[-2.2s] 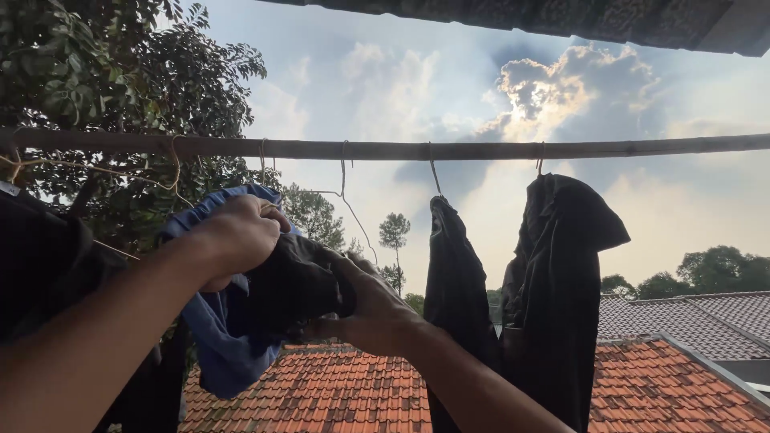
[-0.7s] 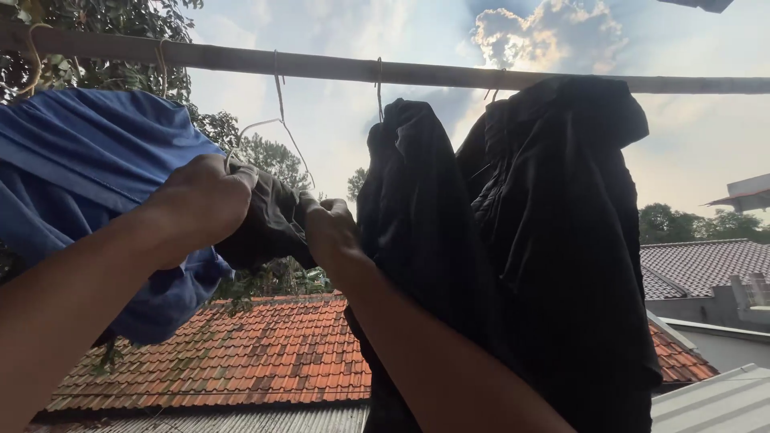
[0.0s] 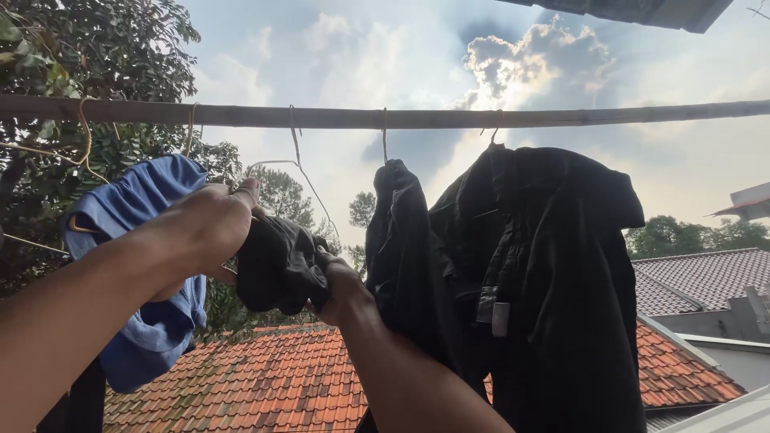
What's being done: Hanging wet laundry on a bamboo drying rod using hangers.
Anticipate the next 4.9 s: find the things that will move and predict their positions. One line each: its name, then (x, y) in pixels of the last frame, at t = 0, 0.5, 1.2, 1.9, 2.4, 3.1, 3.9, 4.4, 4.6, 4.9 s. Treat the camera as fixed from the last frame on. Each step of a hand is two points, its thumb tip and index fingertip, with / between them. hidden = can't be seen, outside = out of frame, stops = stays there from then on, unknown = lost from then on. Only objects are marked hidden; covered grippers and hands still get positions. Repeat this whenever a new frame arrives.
small black garment on wire hanger: (279, 262) (288, 257) (290, 270) (295, 264) (284, 256) (264, 242) stops
black T-shirt on wire hanger: (409, 283) (409, 283) (401, 292) (409, 278) (383, 266) (398, 269) (384, 277) (338, 273) (344, 275) (345, 275)
black shirt with white tags on hanger: (547, 283) (547, 283) (547, 283) (547, 283) (543, 261) (501, 262) (538, 282) (518, 265) (513, 261) (504, 259)
left hand: (247, 178)/(250, 213) (282, 195)/(263, 221) (296, 222)/(267, 211) (290, 220)/(250, 167) (298, 222)/(267, 137) (440, 170)/(358, 159) (428, 149)/(396, 151) (387, 195)/(343, 173) (375, 195)/(346, 168) (373, 202)/(349, 172)
right hand: (319, 253)/(302, 246) (337, 262)/(346, 289) (409, 173)/(460, 131) (454, 162)/(462, 173) (503, 178)/(527, 149) (482, 182)/(491, 186) (512, 170)/(518, 169) (522, 169)/(527, 171) (523, 155)/(521, 152) (518, 164)/(521, 167)

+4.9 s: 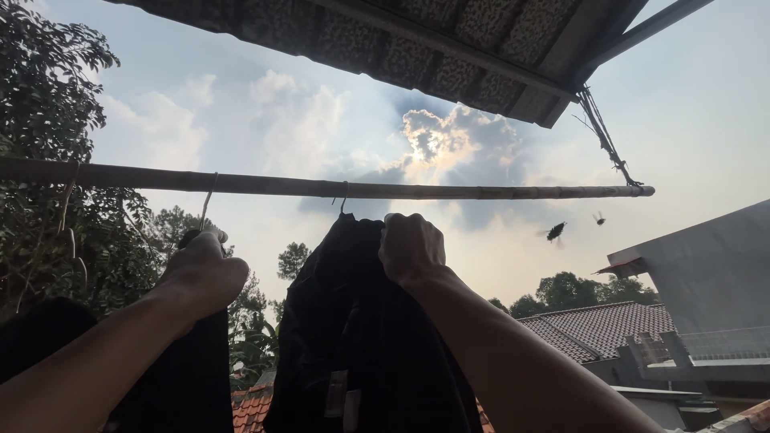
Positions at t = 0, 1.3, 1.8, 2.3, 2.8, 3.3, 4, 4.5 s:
small black garment on wire hanger: (46, 333) (25, 361) outside (58, 351) outside stops
black shirt with white tags on hanger: (355, 331) (419, 314) stops
left hand: (233, 271)/(217, 238) outside outside outside outside outside outside outside
right hand: (383, 233)/(388, 236) (130, 233)/(179, 217) (144, 255)/(157, 258) (153, 254)/(162, 253) outside/(15, 190) (47, 268)/(61, 266) (63, 257)/(71, 261) outside

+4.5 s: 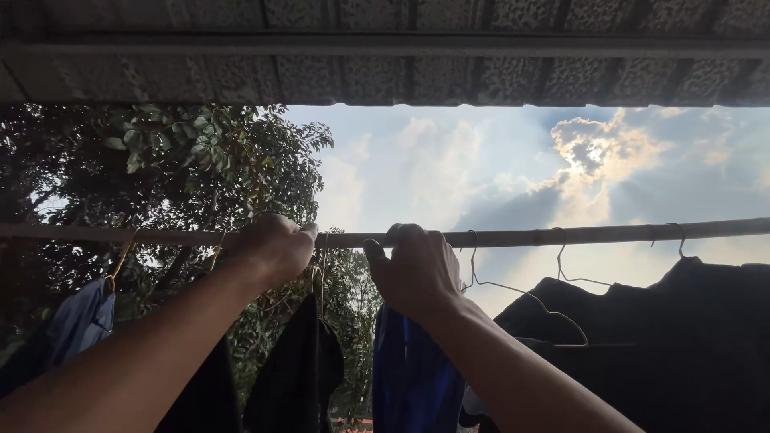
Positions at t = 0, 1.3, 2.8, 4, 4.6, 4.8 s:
blue garment on wire hanger: (411, 367) (477, 345) stops
wire hanger with black sock and mask: (298, 367) (385, 322) (385, 322) (385, 322) (399, 389) (396, 385)
large black garment on yellow hanger: (205, 385) (252, 374) (211, 395) (154, 425) (145, 310) (145, 310)
navy garment on yellow hanger: (66, 337) (112, 391) (73, 359) (6, 386) (81, 277) (81, 277)
left hand: (310, 231)/(293, 249) (171, 315)/(146, 262) (51, 270)/(35, 300) (69, 289)/(47, 299) (273, 229)/(256, 212) (337, 228)/(324, 219)
right hand: (368, 249)/(388, 255) (269, 292)/(285, 298) (214, 262)/(231, 270) (168, 273)/(194, 278) (318, 248)/(344, 232) (354, 222)/(362, 200)

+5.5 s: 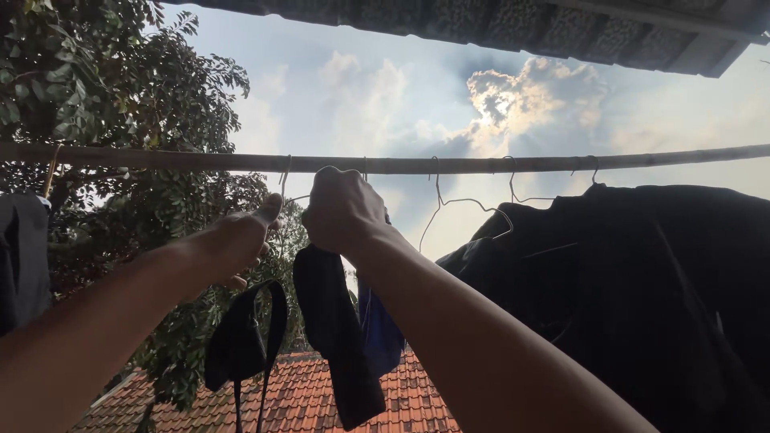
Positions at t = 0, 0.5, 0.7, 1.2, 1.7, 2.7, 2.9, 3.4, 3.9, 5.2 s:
small black garment on wire hanger: (472, 271) (472, 271) (472, 271) (472, 271) (458, 287) (406, 296) (431, 290) (426, 280) (438, 285) (410, 289)
black T-shirt on wire hanger: (535, 295) (535, 295) (535, 295) (535, 295) (535, 295) (535, 295) (519, 334) (526, 301) (526, 301) (477, 303)
wire hanger with black sock and mask: (301, 313) (253, 329) (249, 339) (218, 346) (169, 316) (200, 262) (200, 262) hidden hidden hidden
left hand: (277, 198)/(280, 230) (251, 193)/(268, 237) (254, 206)/(264, 239) (242, 209)/(233, 230) (217, 181)/(213, 197) (393, 164)/(390, 222) (409, 191)/(374, 243) (413, 228)/(389, 223) (394, 223)/(380, 239) (381, 234)/(359, 194)
right hand: (320, 210)/(323, 217) (265, 214)/(270, 226) (247, 234)/(252, 238) (309, 211)/(323, 196) (367, 231)/(368, 232) (400, 210)/(410, 220) (461, 209)/(480, 188) (422, 239)/(416, 238) (425, 229)/(419, 231) (491, 181)/(507, 202)

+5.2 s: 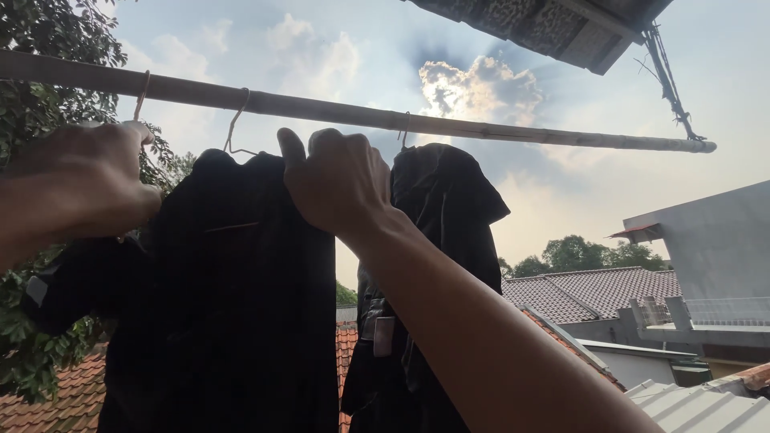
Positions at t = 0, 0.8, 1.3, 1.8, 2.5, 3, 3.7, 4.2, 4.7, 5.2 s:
small black garment on wire hanger: (78, 283) hidden hidden hidden (135, 257) (135, 257) (20, 279) (91, 278) (188, 270) (158, 267)
black T-shirt on wire hanger: (229, 301) (177, 305) (226, 318) (295, 305) (280, 307) (304, 309) (349, 291) (330, 288) (331, 289) (324, 291)
black shirt with white tags on hanger: (433, 259) (373, 298) (385, 298) (432, 274) (478, 284) (478, 246) stops
left hand: (145, 199)/(130, 143) (267, 191)/(208, 146) (278, 186)/(256, 203) (323, 185)/(310, 199) (343, 199)/(308, 180) (177, 146)/(174, 100) outside (22, 185)/outside (159, 195)/(142, 200) (172, 169)/(153, 175)
right hand: (292, 140)/(318, 171) (380, 180)/(392, 181) (410, 157)/(420, 172) (441, 147)/(442, 156) (372, 109)/(394, 99) (327, 173)/(336, 176) (339, 167)/(354, 175) (326, 162)/(337, 167) (326, 164)/(337, 171) (321, 166)/(332, 171)

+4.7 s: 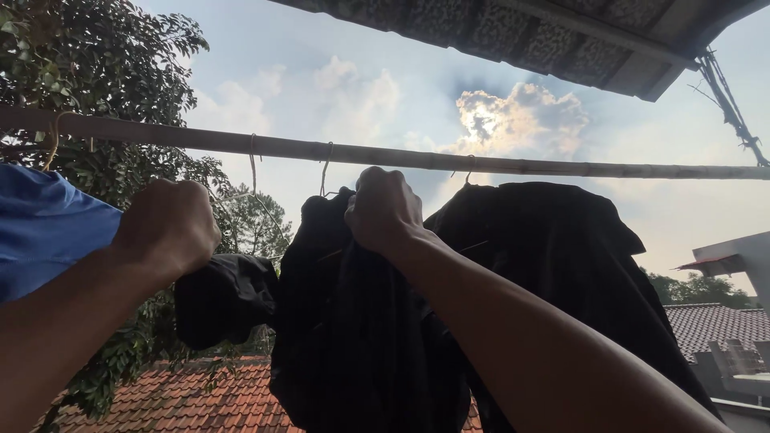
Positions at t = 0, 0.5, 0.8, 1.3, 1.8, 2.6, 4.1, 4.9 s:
small black garment on wire hanger: (224, 298) (199, 296) (197, 297) (179, 306) (192, 338) (192, 338) (192, 338) (238, 305)
black T-shirt on wire hanger: (355, 319) (348, 320) (344, 317) (308, 320) (302, 318) (264, 310) (296, 351) (350, 318)
black shirt with white tags on hanger: (547, 283) (547, 283) (547, 283) (501, 326) (518, 321) (423, 303) (438, 330) (486, 297)
left hand: (205, 229)/(192, 233) (218, 207)/(202, 213) (208, 219)/(190, 219) (184, 231)/(160, 233) (370, 188)/(340, 152) (338, 274)/(327, 264) (334, 273)/(316, 185) (236, 233)/(222, 226)
right hand: (351, 202)/(360, 208) (345, 203)/(356, 207) (337, 201)/(356, 217) (464, 243)/(481, 251) (524, 226)/(536, 211) (445, 197)/(446, 204) (331, 182)/(365, 174) (367, 214)/(372, 227)

